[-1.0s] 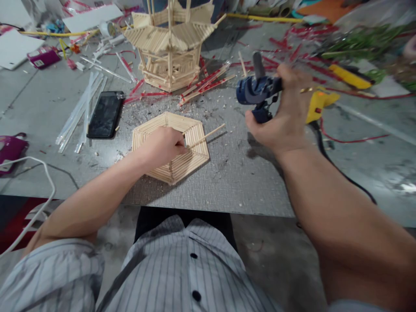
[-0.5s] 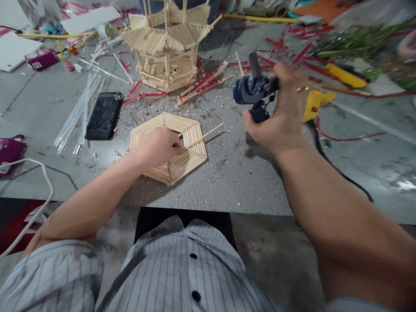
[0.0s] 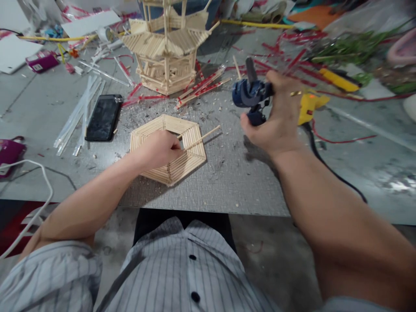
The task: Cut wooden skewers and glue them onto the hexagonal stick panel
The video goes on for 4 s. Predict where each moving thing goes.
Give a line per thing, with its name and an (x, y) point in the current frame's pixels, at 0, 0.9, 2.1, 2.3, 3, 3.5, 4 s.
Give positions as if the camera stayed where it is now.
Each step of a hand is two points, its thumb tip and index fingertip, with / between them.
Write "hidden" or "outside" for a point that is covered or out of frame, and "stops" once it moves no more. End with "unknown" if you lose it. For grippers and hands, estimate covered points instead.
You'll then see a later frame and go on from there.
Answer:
blue pipe cutter: (253, 94) (217, 125) (261, 89) (270, 81) (276, 75) (283, 73) (283, 80)
long wooden skewer: (202, 138) (214, 84) (202, 81) (202, 82) (205, 82) (209, 80) (216, 88)
left hand: (178, 150)/(178, 156) (183, 129)/(184, 132) (180, 123)/(179, 129) (179, 122)/(179, 128) (190, 126)/(185, 129) (192, 130)/(188, 131) (194, 136)/(194, 135)
right hand: (242, 118)/(262, 74) (221, 141)/(213, 115) unknown

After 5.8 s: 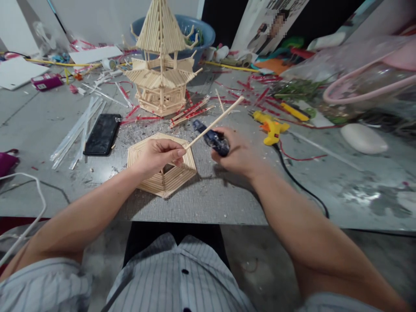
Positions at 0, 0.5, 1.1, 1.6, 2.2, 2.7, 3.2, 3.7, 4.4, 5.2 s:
blue pipe cutter: (214, 140) (265, 111) (256, 118) (257, 115) (268, 114) (258, 117) (262, 118) (258, 114) (241, 114) (252, 115)
long wooden skewer: (214, 123) (206, 113) (204, 112) (202, 108) (203, 111) (203, 112) (204, 113) (204, 114) (193, 100) (186, 98)
left hand: (189, 153)/(184, 158) (182, 146)/(178, 152) (181, 146)/(178, 151) (181, 144)/(176, 150) (181, 145)/(177, 150) (181, 144)/(177, 150) (182, 145)/(177, 150) (181, 145)/(177, 150) (173, 137)/(170, 143) (170, 132)/(166, 139)
right hand: (211, 153)/(208, 134) (239, 124)/(243, 131) (228, 132)/(234, 120) (232, 132)/(230, 122) (260, 113)/(245, 123) (250, 118)/(232, 125) (256, 114)/(242, 130) (241, 123)/(229, 127) (240, 128)/(238, 98) (259, 113)/(245, 97)

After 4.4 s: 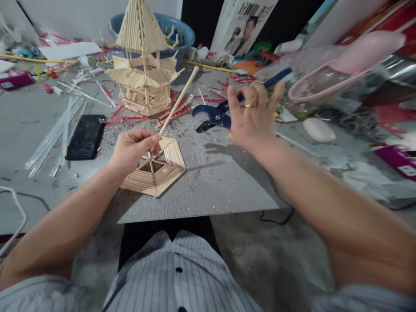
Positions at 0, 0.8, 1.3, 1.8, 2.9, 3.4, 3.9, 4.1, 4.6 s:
blue pipe cutter: (222, 114) (232, 114) (233, 118) (260, 91) (220, 121) (349, 83) (232, 102) (200, 132) (188, 146)
long wooden skewer: (178, 101) (173, 99) (173, 98) (171, 99) (180, 102) (163, 88) (170, 97) (177, 105) (200, 117)
left hand: (161, 137)/(159, 143) (158, 133)/(155, 140) (157, 134)/(155, 140) (158, 133)/(155, 138) (167, 143)/(162, 150) (159, 131)/(155, 137) (158, 133)/(156, 139) (162, 137)/(160, 144) (174, 149)/(169, 154)
right hand: (222, 126)/(219, 99) (237, 112)/(225, 98) (239, 120)/(224, 107) (228, 127)/(224, 115) (203, 143)/(178, 136) (357, 94)/(296, 58) (215, 123)/(216, 111) (199, 143)/(199, 127) (190, 155)/(186, 141)

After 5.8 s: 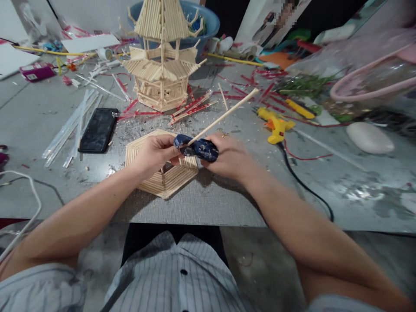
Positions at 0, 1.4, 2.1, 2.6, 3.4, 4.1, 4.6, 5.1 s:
blue pipe cutter: (199, 148) (194, 139) (220, 135) (219, 136) (220, 134) (234, 88) (235, 89) (214, 130)
long wooden skewer: (222, 117) (189, 109) (218, 108) stops
left hand: (189, 149)/(182, 153) (171, 132)/(172, 145) (169, 134)/(159, 147) (166, 133)/(159, 145) (166, 132)/(163, 140) (210, 143)/(202, 142) (213, 147)/(201, 140) (189, 128)/(189, 128)
right hand: (200, 160)/(200, 150) (193, 153)/(200, 155) (212, 142)/(223, 145) (208, 142)/(217, 145) (208, 137)/(217, 142) (213, 97)/(198, 109) (210, 107)/(208, 115) (205, 128)/(216, 141)

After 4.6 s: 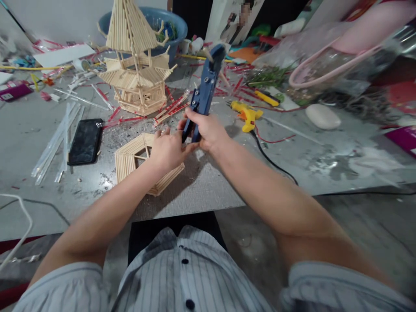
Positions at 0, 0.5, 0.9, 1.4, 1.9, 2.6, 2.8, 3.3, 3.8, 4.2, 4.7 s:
blue pipe cutter: (204, 92) (194, 129) (191, 129) (190, 128) (189, 125) (212, 95) (202, 123) stops
left hand: (195, 144)/(184, 140) (171, 130)/(172, 130) (161, 124)/(161, 125) (160, 124)/(161, 124) (156, 122)/(158, 121) (112, 125)/(103, 124) (109, 132)/(100, 129) (101, 135)/(95, 130) (107, 136)/(103, 132) (110, 139)/(102, 133) (141, 134)/(141, 135)
right hand: (187, 110)/(186, 117) (187, 128)/(198, 138) (193, 117)/(196, 138) (191, 120)/(198, 142) (190, 119)/(198, 142) (205, 122)/(205, 121) (198, 134)/(209, 117) stops

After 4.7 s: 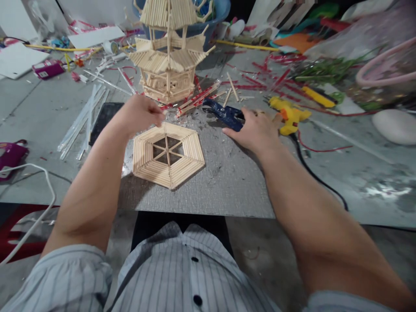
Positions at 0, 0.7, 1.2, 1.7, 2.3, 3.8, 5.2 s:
short wooden skewer piece: (163, 112) (179, 155) (180, 156) (180, 157) (180, 157) (170, 135) hidden
left hand: (162, 119)/(161, 121) (180, 157)/(174, 162) (180, 159)/(174, 162) (176, 158)/(173, 163) (178, 160)/(175, 163) (169, 137)/(170, 138) (143, 143)/(141, 148)
right hand: (221, 130)/(236, 111) (222, 130)/(234, 115) (221, 129)/(235, 113) (224, 130)/(241, 111) (224, 130)/(241, 112) (224, 131)/(242, 114) (202, 152)/(200, 133)

